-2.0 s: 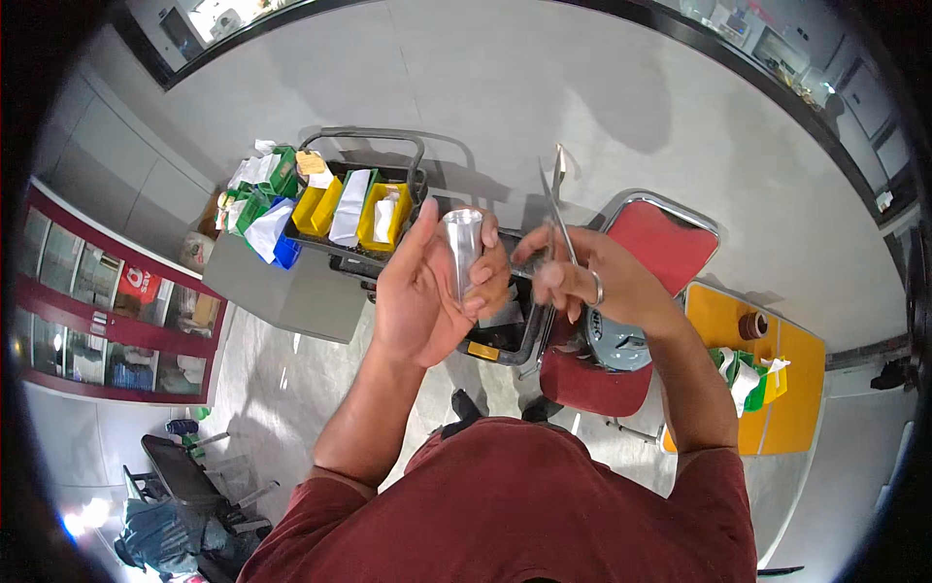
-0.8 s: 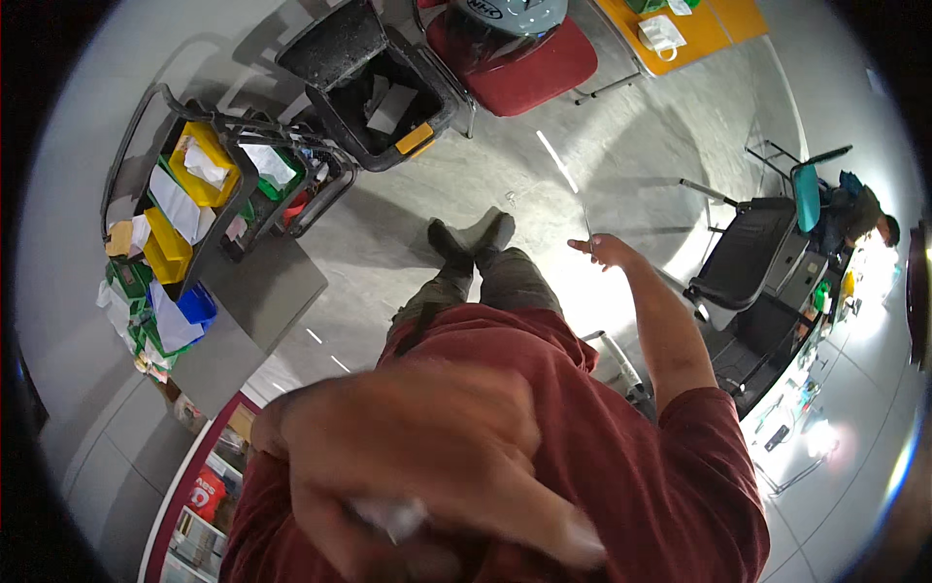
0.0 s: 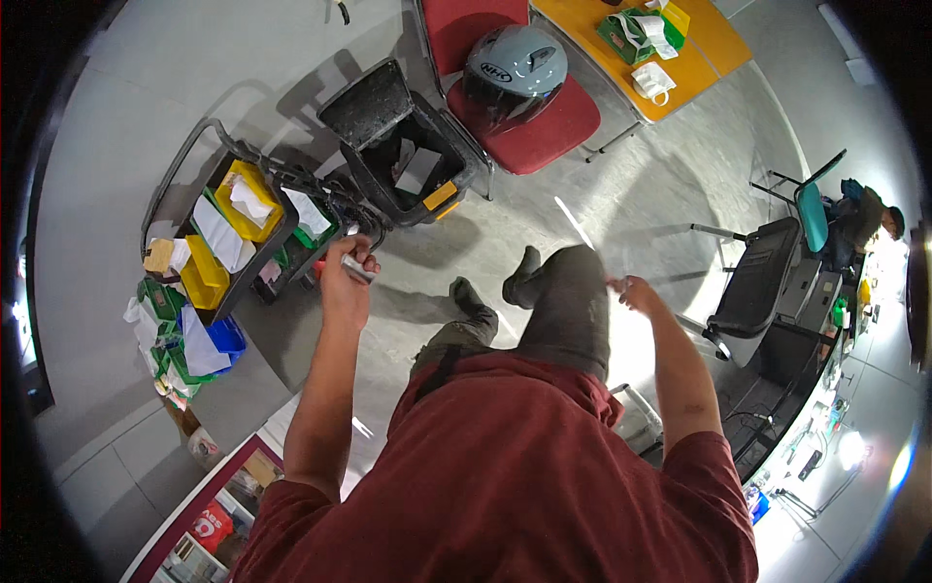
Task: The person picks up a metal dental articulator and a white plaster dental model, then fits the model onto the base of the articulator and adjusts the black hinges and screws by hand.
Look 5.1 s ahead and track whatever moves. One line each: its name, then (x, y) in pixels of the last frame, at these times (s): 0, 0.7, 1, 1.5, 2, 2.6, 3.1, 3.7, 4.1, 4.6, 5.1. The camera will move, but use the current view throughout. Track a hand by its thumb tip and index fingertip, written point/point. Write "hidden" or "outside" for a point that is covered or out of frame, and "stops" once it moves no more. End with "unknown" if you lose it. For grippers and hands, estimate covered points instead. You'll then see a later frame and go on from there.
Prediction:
small silver metal tube: (357, 267) (391, 239) (411, 241) (380, 209) (577, 153) (703, 107) (805, 183) (840, 241) (839, 285) (843, 333) (836, 345)
steel scissors: (619, 283) (622, 309) (623, 320) (624, 336) (676, 273) (789, 268) (776, 273) (839, 245) (844, 290) (809, 393) (814, 392)
black padded chair: (757, 280) (757, 280) (757, 280) (757, 280) (757, 280) (754, 300) (720, 304) (678, 312) stops
left hand: (345, 242)/(357, 244) (383, 214)/(398, 218) (410, 215)/(418, 221) (395, 193)/(391, 191) (594, 157)/(588, 160) (713, 101)/(708, 102) (805, 187)/(803, 188) (839, 249)/(837, 251) (837, 288)/(834, 292) (842, 336)/(840, 337) (836, 346)/(833, 347)
right hand: (609, 275)/(620, 291) (616, 310)/(613, 314) (610, 322)/(607, 326) (606, 336)/(608, 351) (657, 280)/(662, 281) (788, 255)/(779, 267) (767, 259)/(761, 274) (832, 231)/(827, 239) (837, 279)/(835, 289) (802, 392)/(800, 399) (809, 375)/(811, 384)

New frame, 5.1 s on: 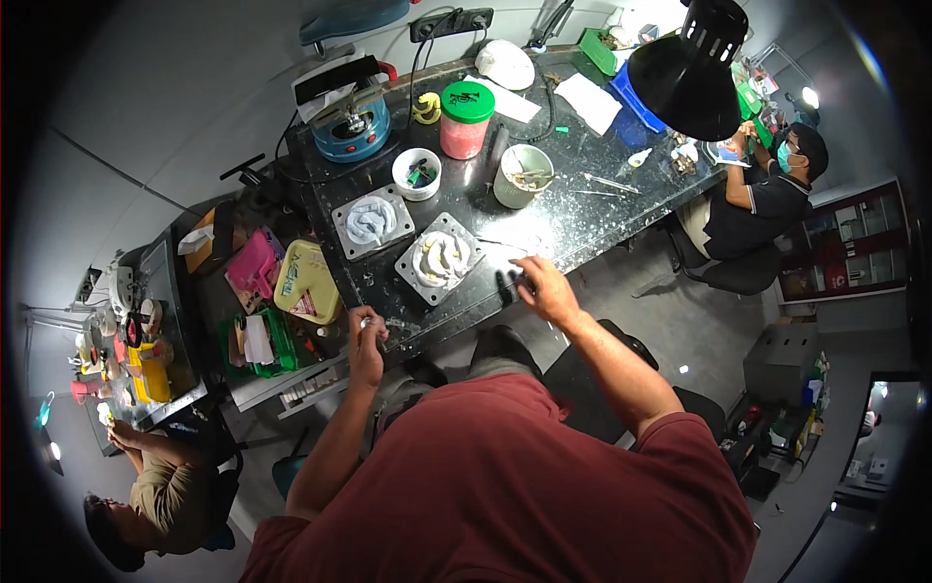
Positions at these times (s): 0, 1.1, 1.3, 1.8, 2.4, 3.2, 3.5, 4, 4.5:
small silver metal tube: (367, 324) (463, 292) (463, 290) (483, 285) (486, 291) (479, 291) (491, 257) (498, 193) (499, 216)
metal pliers: (532, 178) (525, 181) (549, 174) (554, 287) (537, 309) (557, 235) (555, 225) (565, 216) (555, 210)
left hand: (373, 321)/(377, 318) (487, 291)/(468, 281) (486, 285)/(469, 276) (481, 281)/(489, 283) (487, 290)/(494, 292) (482, 287)/(488, 290) (488, 253)/(495, 260) (510, 201)/(508, 185) (515, 216)/(507, 208)
right hand: (521, 288)/(514, 264) (529, 176)/(537, 181) (569, 176)/(566, 173) (560, 259)/(545, 269) (530, 295)/(533, 315) (568, 230)/(551, 245) (563, 221)/(541, 231) (577, 192)/(561, 224) (568, 193)/(543, 204)

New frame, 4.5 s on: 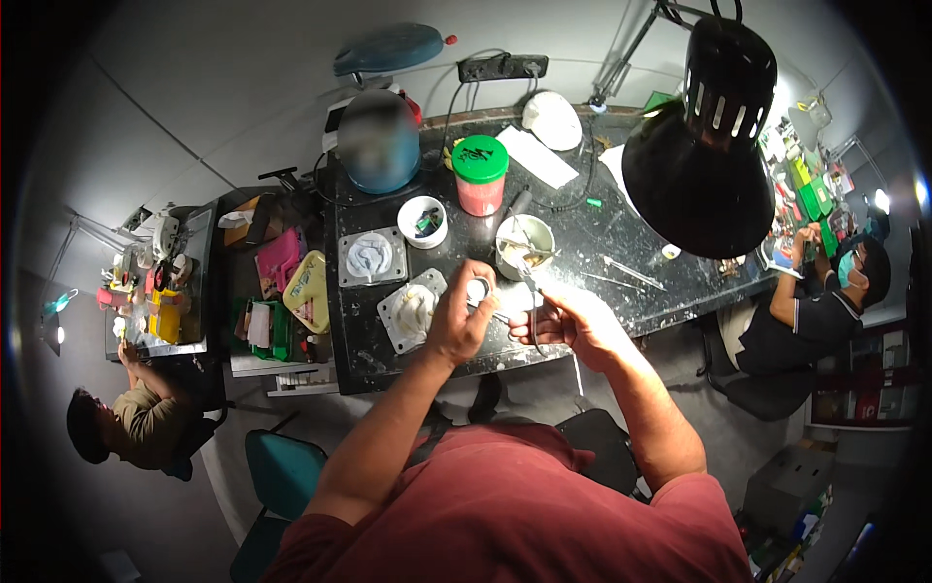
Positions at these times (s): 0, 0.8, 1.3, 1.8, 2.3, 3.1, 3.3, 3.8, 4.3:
small silver metal tube: (475, 291) (467, 299) (474, 304) (464, 316) (461, 313) (479, 271) (481, 281) stops
metal pliers: (533, 300) (531, 296) (525, 301) (493, 299) (487, 308) (513, 301) stops
left hand: (491, 295)/(487, 285) (486, 304)/(479, 297) (489, 306)/(483, 299) (479, 326)/(474, 313) (465, 309)/(467, 313) (475, 273)/(489, 266) (482, 287)/(493, 274) stops
right hand: (551, 285)/(529, 288) (545, 286)/(528, 289) (540, 283)/(520, 287) (506, 301)/(500, 323) (497, 298)/(498, 324) (537, 288)/(536, 327) (534, 291)/(535, 331) (531, 294)/(529, 333) (531, 297)/(517, 330)

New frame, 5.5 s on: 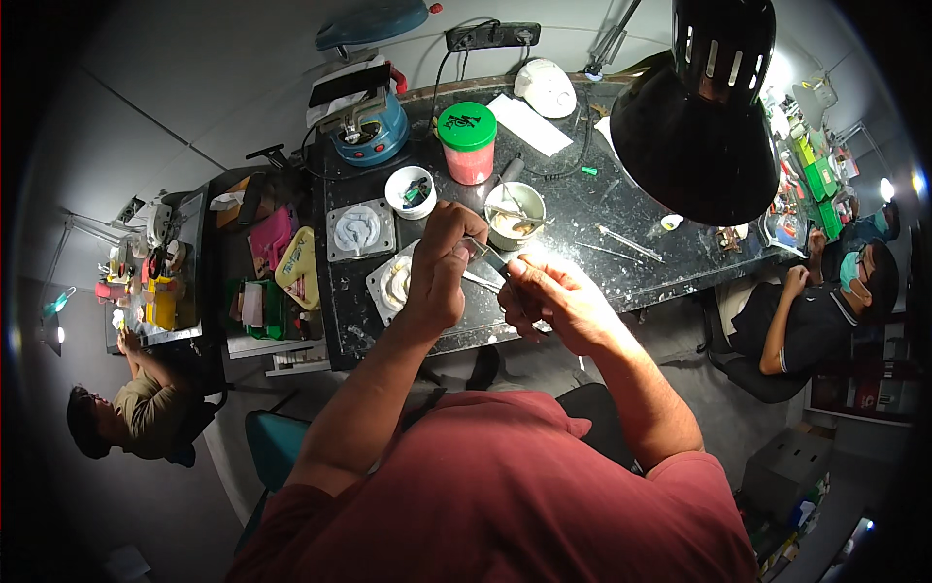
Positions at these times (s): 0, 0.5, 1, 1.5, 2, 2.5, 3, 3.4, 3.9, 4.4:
small silver metal tube: (465, 249) (462, 256) (458, 261) stops
left hand: (465, 258)/(472, 249) (460, 259)/(468, 252) (458, 269)/(467, 259) (460, 267)/(466, 260) (460, 268)/(467, 259) (454, 264)/(463, 258) (454, 263)/(463, 261) (442, 242)/(469, 249) (440, 232)/(460, 251) (443, 230)/(458, 253)

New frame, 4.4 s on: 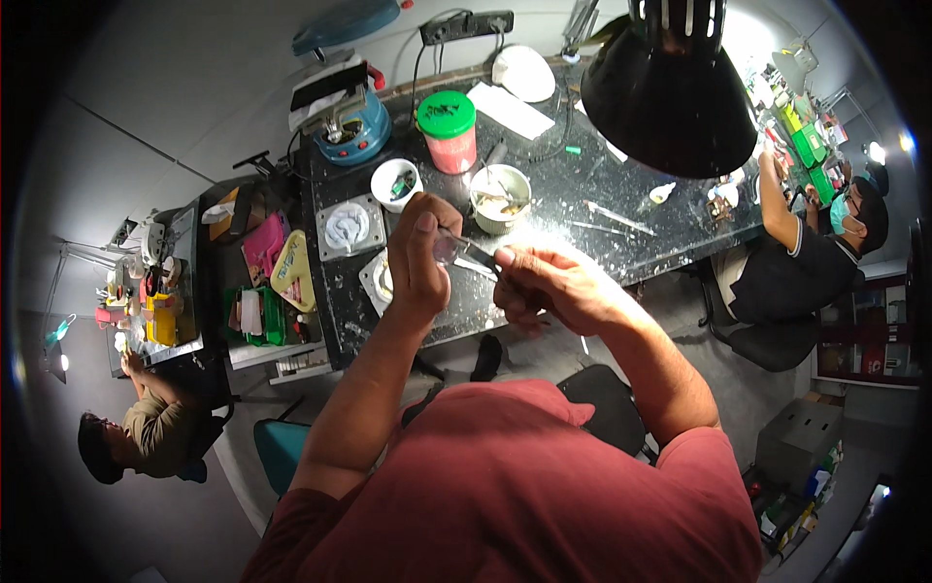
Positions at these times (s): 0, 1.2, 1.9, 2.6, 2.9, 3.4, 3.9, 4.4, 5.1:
small silver metal tube: (446, 246) (439, 247) (441, 247) (439, 239) (426, 228) (414, 233) (418, 249) (434, 218) (438, 210)
metal pliers: (484, 257) (475, 254) (475, 251) (469, 242) (480, 250) (480, 244) (468, 235) (456, 221) (473, 217)
left hand: (425, 212)/(443, 234) (418, 216)/(434, 237) (419, 215)/(434, 234) (423, 208)/(435, 232) (416, 210)/(437, 228) (431, 237)/(429, 225) (433, 242)/(435, 244) (431, 212)/(443, 219) (437, 209)/(448, 215)
right hand: (508, 248)/(513, 285) (494, 245)/(502, 280) (493, 242)/(501, 275) (488, 237)/(492, 270) (496, 235)/(492, 267) (499, 236)/(481, 245) (486, 231)/(485, 254) (471, 219)/(466, 233) (491, 207)/(473, 221)

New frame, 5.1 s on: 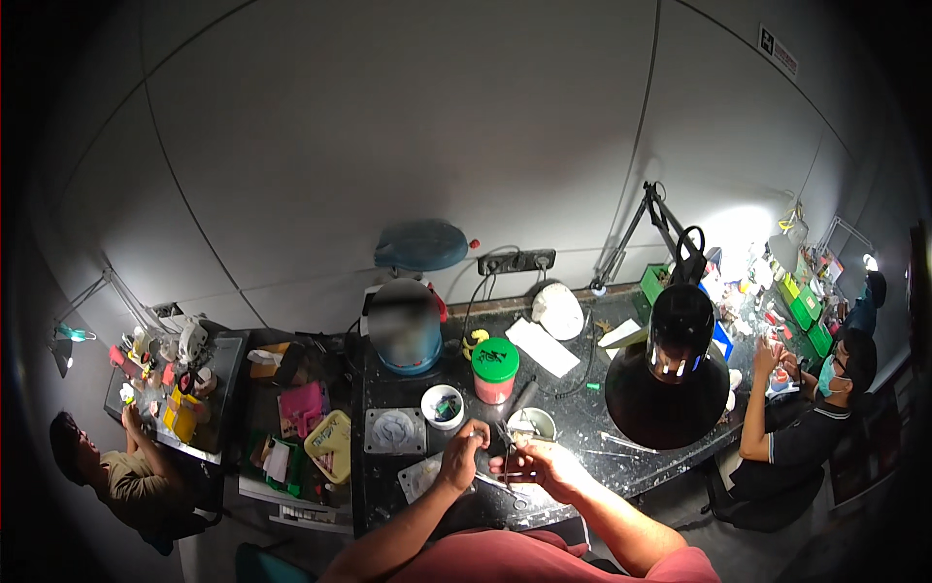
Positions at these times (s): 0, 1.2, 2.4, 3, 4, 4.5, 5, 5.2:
small silver metal tube: (479, 436) (493, 425) (497, 434) stops
left hand: (479, 436)/(486, 440) (504, 429)/(499, 419) (506, 438)/(503, 425) (508, 439)/(503, 427) (501, 449)/(501, 433) (495, 456)/(500, 434) (506, 443)/(504, 423) (509, 440)/(500, 429)
right hand: (524, 442)/(507, 449) (532, 430)/(530, 453) (537, 436)/(535, 462) (538, 436)/(528, 462) (537, 442)/(537, 465) (535, 442)/(534, 462) stops

